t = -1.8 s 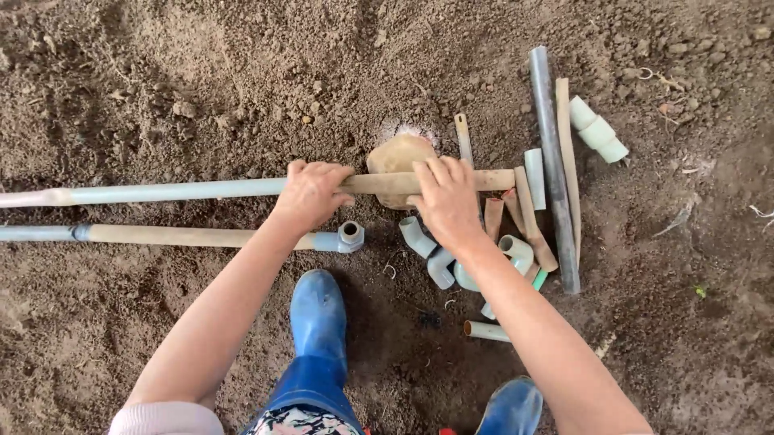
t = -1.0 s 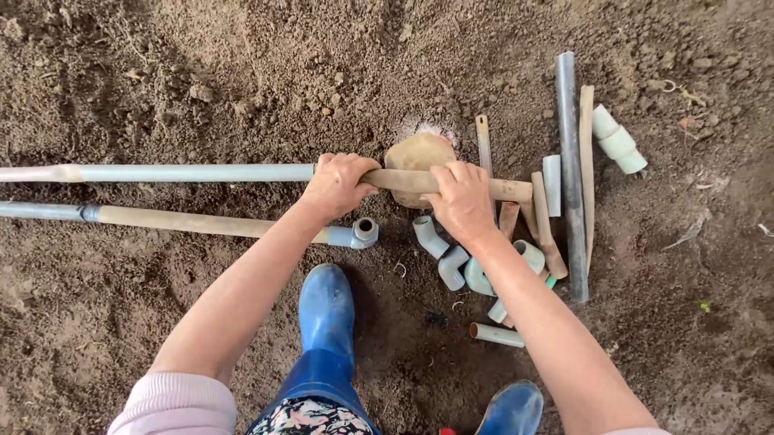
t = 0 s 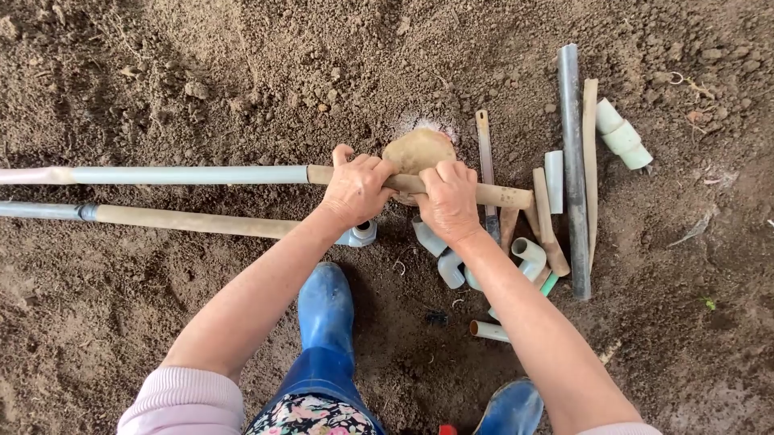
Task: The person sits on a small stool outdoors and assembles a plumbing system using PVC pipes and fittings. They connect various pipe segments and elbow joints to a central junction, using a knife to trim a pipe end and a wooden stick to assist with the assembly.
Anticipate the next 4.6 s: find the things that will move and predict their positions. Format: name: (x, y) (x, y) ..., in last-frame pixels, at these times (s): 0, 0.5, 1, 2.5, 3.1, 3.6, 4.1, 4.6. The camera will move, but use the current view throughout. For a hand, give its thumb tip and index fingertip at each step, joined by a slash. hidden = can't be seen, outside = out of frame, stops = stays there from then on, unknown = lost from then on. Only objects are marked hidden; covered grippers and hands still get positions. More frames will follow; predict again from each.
left hand: (395, 194)/(388, 174) (391, 193)/(384, 170) (412, 202)/(410, 175) (410, 193)/(400, 183) stops
right hand: (415, 189)/(422, 179) (421, 190)/(429, 169) (426, 194)/(434, 175) (433, 197)/(442, 183) (447, 205)/(460, 185) (457, 209)/(466, 180) (464, 203)/(469, 183) (464, 205)/(477, 188)

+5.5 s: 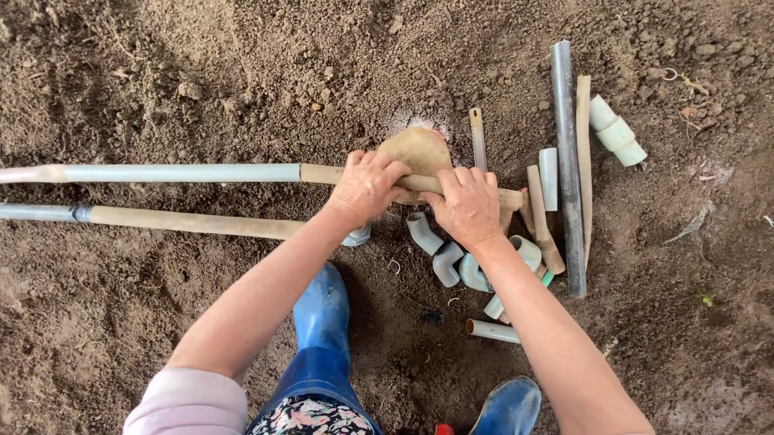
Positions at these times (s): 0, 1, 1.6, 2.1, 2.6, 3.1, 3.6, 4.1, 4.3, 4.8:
long pipe and hose with blue elbow end: (181, 221) (181, 221) (181, 221) (181, 221) (182, 194) (246, 190) (275, 192) (295, 185) (287, 185) (241, 196)
left hand: (404, 193)/(400, 175) (369, 184)/(366, 159) (320, 210)/(312, 196) (308, 248)/(302, 233) (241, 222)/(238, 218) (219, 204)/(232, 207) (233, 189)/(239, 188) (256, 182)/(260, 183) (256, 183)/(260, 185) (213, 197)/(216, 198)
right hand: (414, 193)/(441, 182) (416, 185)/(421, 168) (384, 418)/(382, 367) (353, 240)/(370, 193) (381, 210)/(397, 179) (457, 209)/(479, 177) (470, 217)/(487, 186) (485, 201)/(525, 175) (479, 206)/(520, 179) (415, 219)/(440, 183)

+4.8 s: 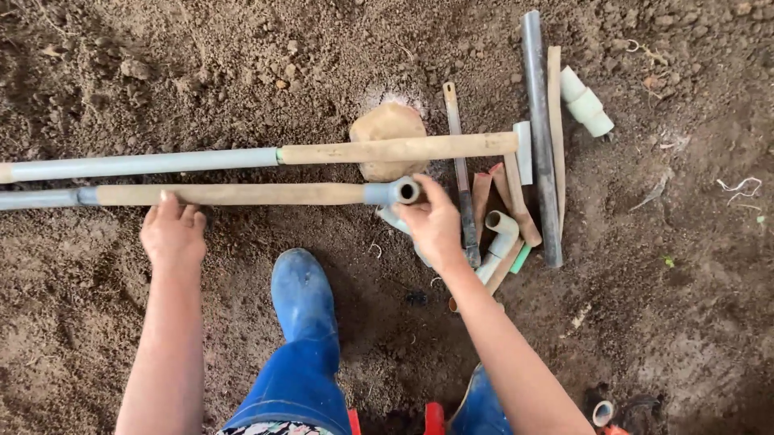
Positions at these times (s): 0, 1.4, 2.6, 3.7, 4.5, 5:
gray PVC elbow: hidden (461, 209) (448, 190) stops
short pale blue pipe piece: (524, 153) (524, 153) (567, 157) (471, 159) stops
dark gray pipe with tan hose strip: (544, 140) (544, 140) (544, 140) (551, 123) (561, 129) (561, 129)
pale elbow with attached short pipe: (499, 247) (499, 247) (499, 247) (499, 247) (506, 254) (553, 222)
left hand: (165, 198)/(167, 198) (355, 241)/(344, 232) (356, 246)/(350, 234) (360, 249)/(356, 236) (358, 241)/(353, 232) (359, 236)/(350, 227)
right hand: (394, 210)/(415, 174) (442, 213)/(457, 188) (556, 172)/(571, 171) (538, 189)/(567, 172) (514, 231)/(515, 207) (567, 207)/(584, 193)

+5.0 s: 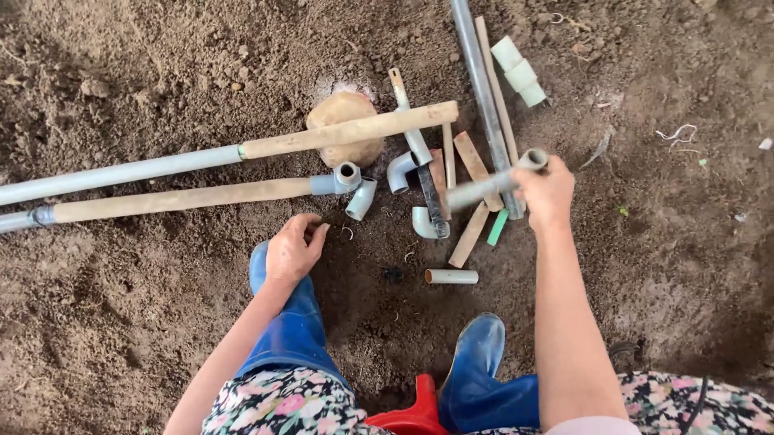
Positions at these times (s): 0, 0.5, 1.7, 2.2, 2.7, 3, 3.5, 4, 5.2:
pale elbow with attached short pipe: (493, 184) (490, 145) stops
short flattened tan hose piece: (469, 234) (472, 235) (438, 118) stops
short gray pipe with rusty end: (451, 277) (451, 277) (444, 285) (482, 217) (466, 140) stops
small green tube: (497, 227) (497, 227) (497, 227) (497, 227) (497, 227) (497, 227) (497, 227) (505, 222) (474, 114)
short brown hose piece: (475, 167) (475, 167) (475, 167) (475, 167) (475, 167) (475, 167) (475, 167) (475, 167) (475, 183)
right hand: (512, 175)/(526, 161) (480, 218)/(485, 221) (454, 291)/(455, 279) (466, 222)/(479, 209) (469, 198)/(477, 194) (442, 199)/(447, 193) (402, 191)/(418, 183) (501, 227)/(518, 225) (466, 201)/(489, 185)

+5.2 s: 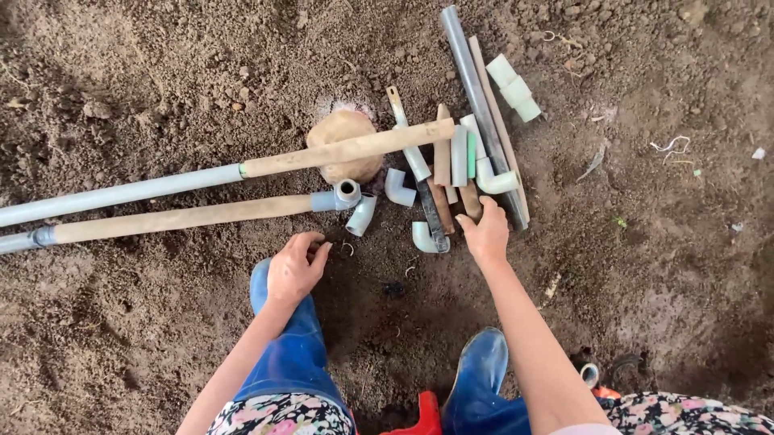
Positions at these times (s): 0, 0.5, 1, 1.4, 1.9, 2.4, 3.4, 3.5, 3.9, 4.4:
long pipe and hose with blue elbow end: (155, 221) (155, 221) (155, 221) (155, 221) (158, 225) (171, 223) (169, 228) stops
short gray pipe with rusty end: (460, 156) (470, 144) (475, 157) stops
pale green stepped reducer fitting: (514, 88) (514, 88) (514, 80) (525, 85) (377, 179) (333, 191) (347, 193) (347, 191) (340, 191) (348, 195)
short brown hose piece: (470, 197) (464, 174) (464, 174) (464, 174) hidden hidden hidden hidden hidden hidden
left hand: (327, 247)/(320, 239) (330, 247)/(325, 239) (330, 246)/(325, 238) (334, 236)/(330, 227) (346, 209)/(336, 194) (349, 207)/(343, 198) (376, 214)/(360, 185) stops
right hand: (462, 215)/(485, 200) (488, 164)/(498, 158) (513, 114)/(535, 95) (544, 105)/(550, 92) (392, 178)/(397, 147) (348, 190)/(339, 149) (358, 196)/(357, 155) (357, 195)/(360, 157) (355, 197)/(339, 162) (357, 203)/(358, 171)

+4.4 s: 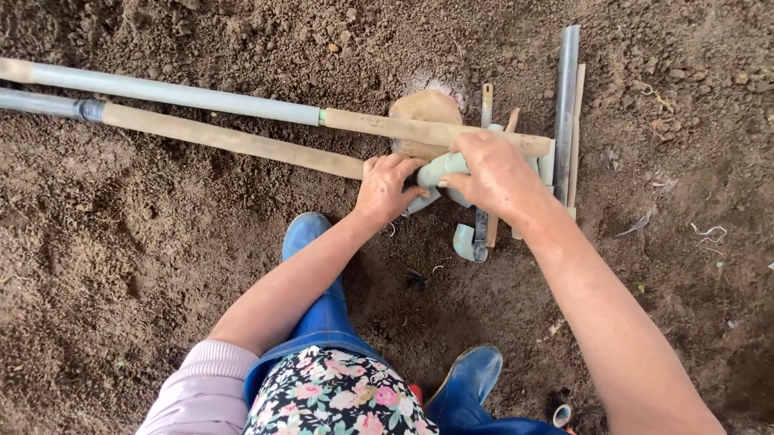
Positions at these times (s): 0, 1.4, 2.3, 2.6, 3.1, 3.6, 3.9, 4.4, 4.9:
right hand: (443, 179)/(451, 150) (432, 182)/(453, 158) (424, 177)/(454, 164) (444, 192)/(443, 133) (437, 174)/(464, 160) (443, 184)/(441, 154) (439, 177)/(455, 155) (434, 181)/(446, 147) (426, 175)/(452, 153)

